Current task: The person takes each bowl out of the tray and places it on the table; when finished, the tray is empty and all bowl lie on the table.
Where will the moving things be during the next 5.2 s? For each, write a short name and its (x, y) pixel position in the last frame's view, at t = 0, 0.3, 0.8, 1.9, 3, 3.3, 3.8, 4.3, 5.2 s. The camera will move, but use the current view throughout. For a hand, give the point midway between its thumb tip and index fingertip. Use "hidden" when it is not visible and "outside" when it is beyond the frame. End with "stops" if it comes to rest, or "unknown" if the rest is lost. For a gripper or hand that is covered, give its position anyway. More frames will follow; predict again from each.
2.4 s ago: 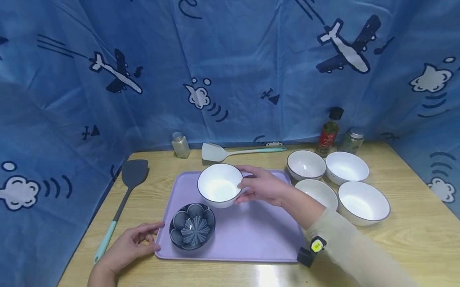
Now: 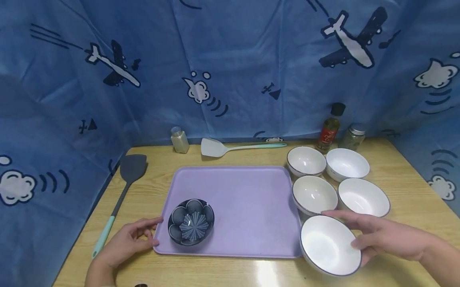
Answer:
right hand: (334, 225) (333, 225) (337, 225) (339, 220) (291, 202) (263, 199) (229, 207) (212, 210) (212, 209)

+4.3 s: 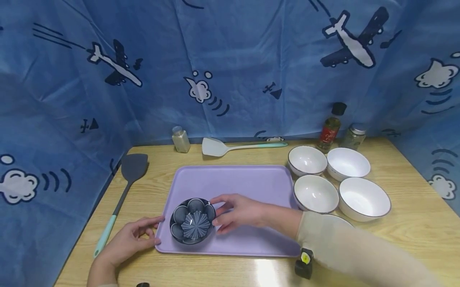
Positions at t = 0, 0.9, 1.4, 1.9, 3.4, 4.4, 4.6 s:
dark blue flower-patterned bowl: (193, 222) (197, 223) (218, 223) (255, 215) (375, 237) (399, 242) (399, 242)
right hand: (213, 209) (213, 208) (233, 206) (267, 200) (370, 210) (393, 216) (393, 216)

